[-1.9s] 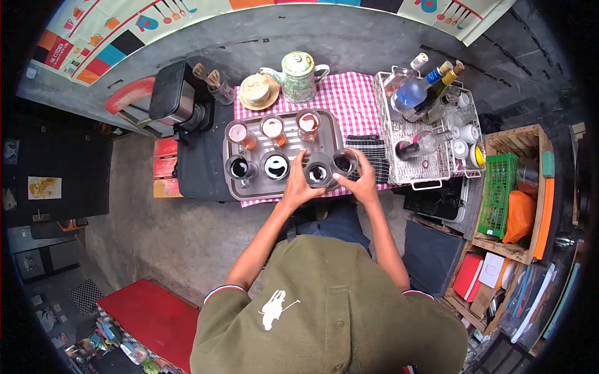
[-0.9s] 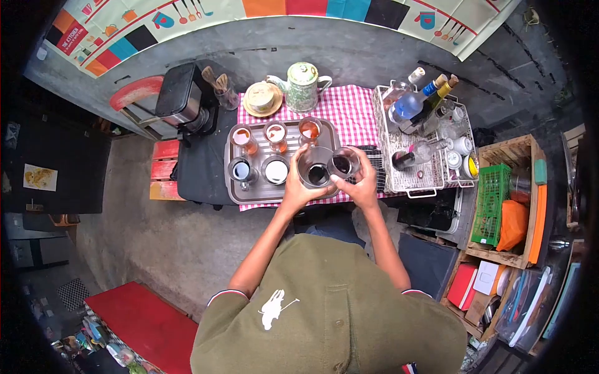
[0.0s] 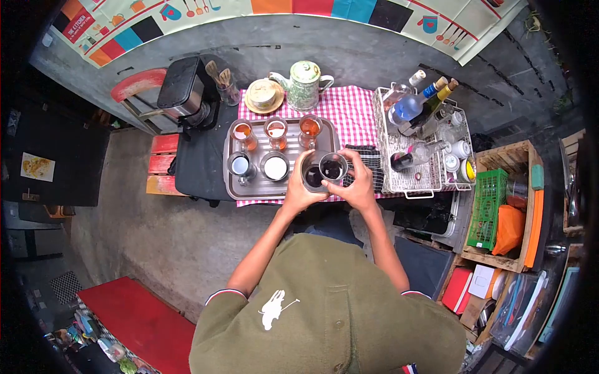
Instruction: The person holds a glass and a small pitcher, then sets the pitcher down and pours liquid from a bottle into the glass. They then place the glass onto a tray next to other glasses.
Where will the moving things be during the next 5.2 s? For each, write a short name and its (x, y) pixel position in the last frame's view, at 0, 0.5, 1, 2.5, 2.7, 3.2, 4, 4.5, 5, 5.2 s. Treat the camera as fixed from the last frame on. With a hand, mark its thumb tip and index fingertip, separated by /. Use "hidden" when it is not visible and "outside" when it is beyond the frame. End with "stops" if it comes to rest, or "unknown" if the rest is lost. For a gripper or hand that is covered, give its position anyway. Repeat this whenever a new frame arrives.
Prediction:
small clear glass: (333, 168) (326, 173) (322, 173) (317, 168) stops
right hand: (324, 182)/(339, 152) (323, 188)/(333, 158) (320, 188)/(326, 158) (315, 183)/(317, 152) stops

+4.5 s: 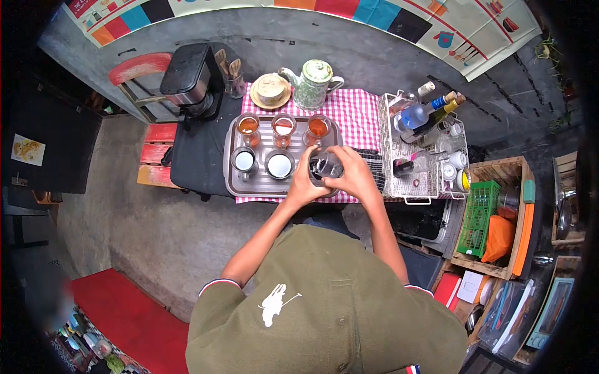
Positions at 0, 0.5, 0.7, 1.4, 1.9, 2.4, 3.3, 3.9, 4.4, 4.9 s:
wide clear glass with dark drink: (318, 169) (319, 169) (319, 170) (325, 177) (328, 183) (328, 185) (330, 185) stops
small clear glass: (329, 165) (330, 165) (331, 166) (337, 174) (340, 181) (340, 184) (341, 183) (339, 182) stops
left hand: (330, 187)/(314, 147) (331, 187)/(315, 146) (333, 188)/(316, 146) (337, 195)/(321, 154) (340, 202)/(324, 161) (340, 204)/(324, 163) (341, 202)/(327, 161) stops
right hand: (328, 182)/(330, 150) (329, 181)/(330, 150) (329, 182)/(331, 152) (335, 191)/(336, 160) (338, 198)/(339, 167) (338, 201)/(340, 170) (340, 200)/(341, 169) (339, 199)/(339, 167) stops

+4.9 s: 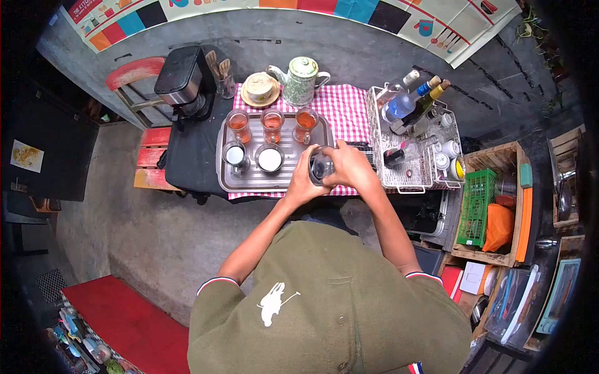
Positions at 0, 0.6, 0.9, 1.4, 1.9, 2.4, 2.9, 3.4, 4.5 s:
wide clear glass with dark drink: (319, 168) (321, 171) (318, 167) (314, 163) (310, 161) (308, 162) stops
small clear glass: (326, 165) (329, 164) (332, 159) (338, 152) (338, 150) (347, 150) (347, 148) (346, 147) (344, 153)
left hand: (331, 186)/(314, 144) (333, 190)/(318, 147) (333, 186)/(313, 143) (327, 179)/(304, 141) (323, 177)/(299, 140) (319, 175)/(298, 145) (315, 171)/(295, 145) (313, 172)/(293, 144) (307, 172)/(303, 139)
right hand: (328, 180)/(324, 152) (336, 189)/(333, 161) (335, 182)/(332, 155) (338, 167)/(328, 145) (337, 169)/(335, 137) (341, 166)/(346, 140) (341, 162)/(344, 138) (340, 160)/(344, 138) (338, 168)/(344, 143)

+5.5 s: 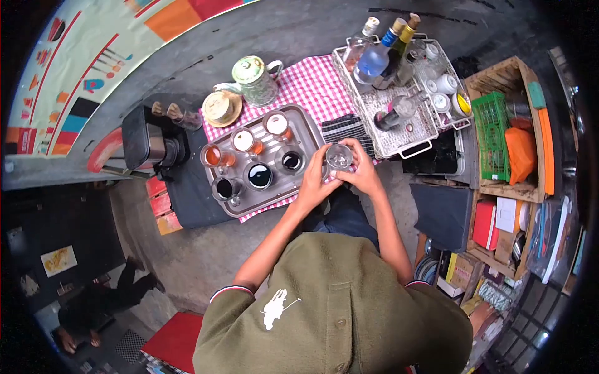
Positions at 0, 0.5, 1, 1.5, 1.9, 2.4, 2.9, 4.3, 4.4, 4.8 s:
small clear glass: (339, 157) (371, 141) (381, 114) (384, 101) (387, 99) (379, 104) (377, 106) (343, 120) (342, 121) (334, 124)
clear open bottle of dark drink: (397, 112) (397, 112) (397, 112) (396, 111) (395, 113) (398, 112) (415, 112) (378, 163) stops
left hand: (340, 178)/(328, 145) (372, 157)/(364, 127) (388, 127)/(377, 100) (399, 111)/(379, 88) (402, 107)/(382, 86) (391, 116)/(379, 91) (389, 120)/(378, 93) (354, 136)/(341, 105) (352, 137)/(340, 106) (342, 138)/(330, 108)
right hand: (333, 174)/(340, 146) (369, 153)/(385, 124) (395, 122)/(423, 107) (388, 119)/(409, 97) (385, 117)/(405, 100) (391, 115)/(405, 101) (407, 118)/(419, 100) (373, 179)/(377, 155) stops

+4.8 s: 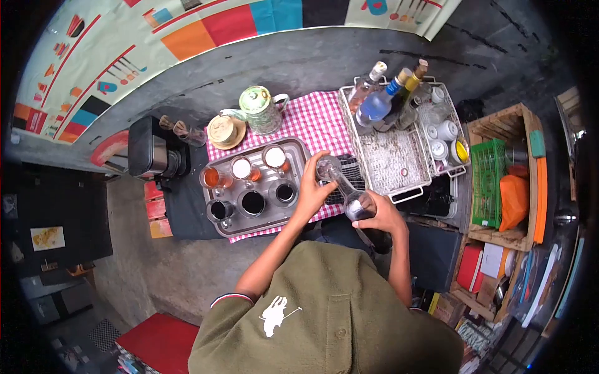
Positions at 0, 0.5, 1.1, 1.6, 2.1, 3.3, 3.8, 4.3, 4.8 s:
small clear glass: (328, 168) (308, 174) (294, 197) (285, 202) (285, 201) (293, 193) (298, 190) stops
clear open bottle of dark drink: (361, 209) (354, 202) (345, 205) (337, 206) (336, 201) (342, 193) (347, 190) stops
left hand: (333, 183)/(325, 153) (319, 186)/(302, 159) (309, 202)/(283, 185) (300, 207)/(274, 191) (300, 204)/(274, 191) (307, 196)/(281, 182) (311, 194)/(286, 179) (312, 193)/(288, 177) (314, 192)/(290, 175)
right hand: (355, 226)/(362, 202) (353, 219)/(353, 196) (350, 222)/(345, 198) (343, 223)/(333, 201) (344, 218)/(332, 195) (350, 209)/(336, 189) (356, 207)/(343, 187) stops

